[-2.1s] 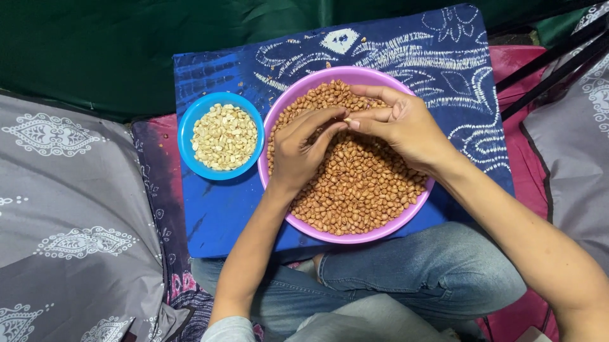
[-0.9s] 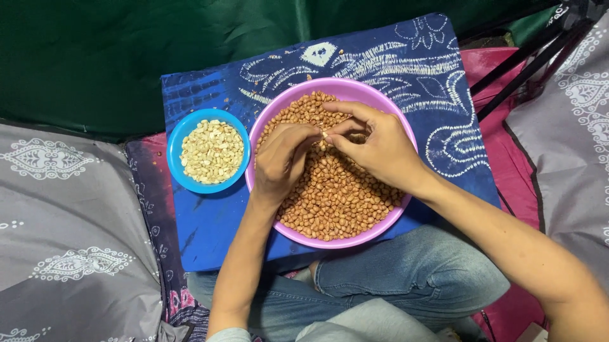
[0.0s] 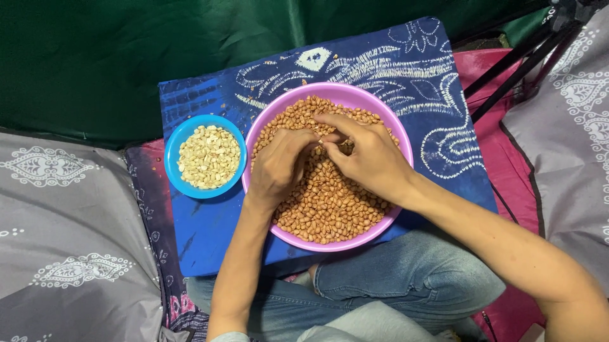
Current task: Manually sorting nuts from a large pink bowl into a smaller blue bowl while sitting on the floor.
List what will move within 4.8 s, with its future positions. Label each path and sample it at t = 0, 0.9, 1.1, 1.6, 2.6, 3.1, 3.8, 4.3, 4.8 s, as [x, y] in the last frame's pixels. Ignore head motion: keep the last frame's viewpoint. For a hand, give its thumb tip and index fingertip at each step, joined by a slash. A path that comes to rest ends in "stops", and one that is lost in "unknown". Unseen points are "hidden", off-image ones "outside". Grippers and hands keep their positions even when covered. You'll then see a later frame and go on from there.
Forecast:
right hand: [331, 148]/[314, 116] [328, 152]/[317, 128] [324, 149]/[314, 125] [323, 141]/[315, 122] [325, 138]/[316, 113] [323, 133]/[319, 118] [322, 137]/[320, 117] [326, 131]/[321, 111] [320, 131]/[321, 106]

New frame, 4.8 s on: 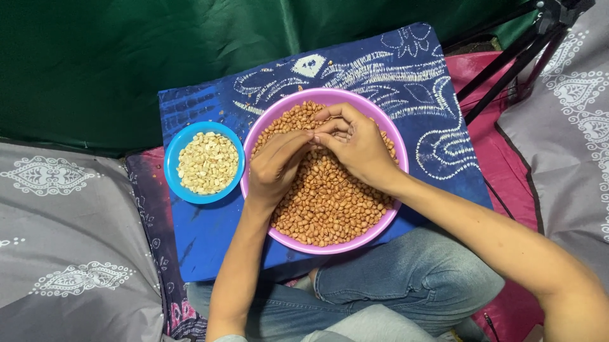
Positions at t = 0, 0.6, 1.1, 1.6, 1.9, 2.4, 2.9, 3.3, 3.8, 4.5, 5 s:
peanut: [313, 136] [312, 135] [311, 135] [310, 137] [312, 135] [311, 138] [310, 137] [310, 139] [309, 140] [309, 141] [297, 147]
left hand: [309, 141]/[312, 136] [309, 140]/[310, 134] [310, 139]/[306, 133] [308, 141]/[308, 136] [309, 142]/[310, 140] [309, 144]/[308, 141] [308, 142]/[307, 142] [304, 139]/[307, 137] [307, 142]/[306, 139] [305, 143]/[306, 137] [299, 146]/[292, 113]
right hand: [316, 135]/[316, 111] [316, 133]/[318, 117] [313, 134]/[317, 113] [315, 136]/[315, 116] [317, 132]/[318, 114] [316, 134]/[316, 114] [312, 137]/[311, 118] [314, 139]/[311, 118] [314, 142]/[309, 122] [317, 145]/[309, 128] [315, 150]/[298, 146]

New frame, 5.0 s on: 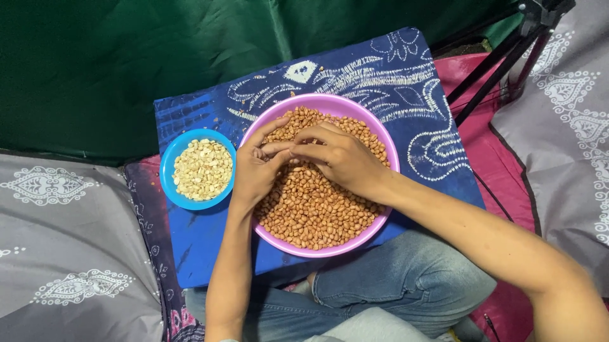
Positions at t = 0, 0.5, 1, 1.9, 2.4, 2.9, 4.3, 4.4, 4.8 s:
peanut: [291, 150] [294, 152] [297, 139] hidden hidden hidden hidden hidden hidden
left hand: [294, 150]/[286, 117] [299, 156]/[291, 126] [291, 143]/[282, 125] [300, 151]/[308, 144] [302, 152]/[299, 140] [300, 152]/[296, 142] [289, 143]/[289, 143] stops
right hand: [308, 153]/[292, 149] [310, 152]/[295, 151] [310, 143]/[298, 138] [305, 156]/[307, 161] [308, 153]/[302, 157] [309, 153]/[301, 157] [318, 142]/[301, 133] [313, 142]/[296, 130] [310, 147]/[298, 140]

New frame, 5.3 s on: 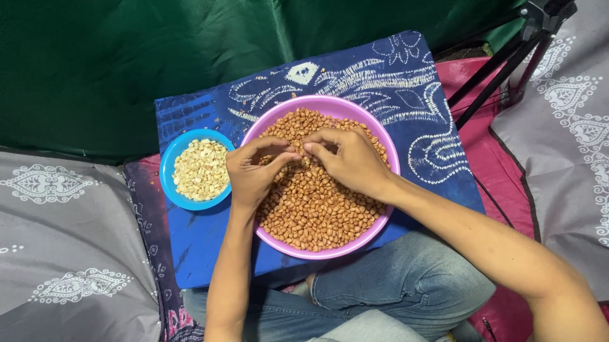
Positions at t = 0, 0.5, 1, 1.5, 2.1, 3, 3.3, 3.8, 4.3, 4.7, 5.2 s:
peanut: [304, 147] [301, 150] [299, 145] [299, 150] [306, 146] [308, 147] [311, 148] [301, 153] [265, 163] hidden hidden
left hand: [298, 154]/[286, 143] [295, 152]/[294, 145] [297, 149]/[287, 134] [290, 155]/[292, 150] [298, 155]/[302, 145] [302, 151]/[305, 144] [302, 153]/[308, 149] [299, 155]/[299, 152] [262, 168]/[260, 168] [186, 173]/[197, 165] [215, 176]/[209, 158]
right hand: [310, 148]/[302, 151] [306, 150]/[301, 149] [305, 147]/[301, 131] [307, 151]/[305, 136] [313, 144]/[310, 131] [313, 148]/[312, 136] [312, 147]/[310, 137] [306, 150]/[303, 145] [271, 161]/[271, 156] [228, 170]/[222, 167] [228, 179]/[215, 167]

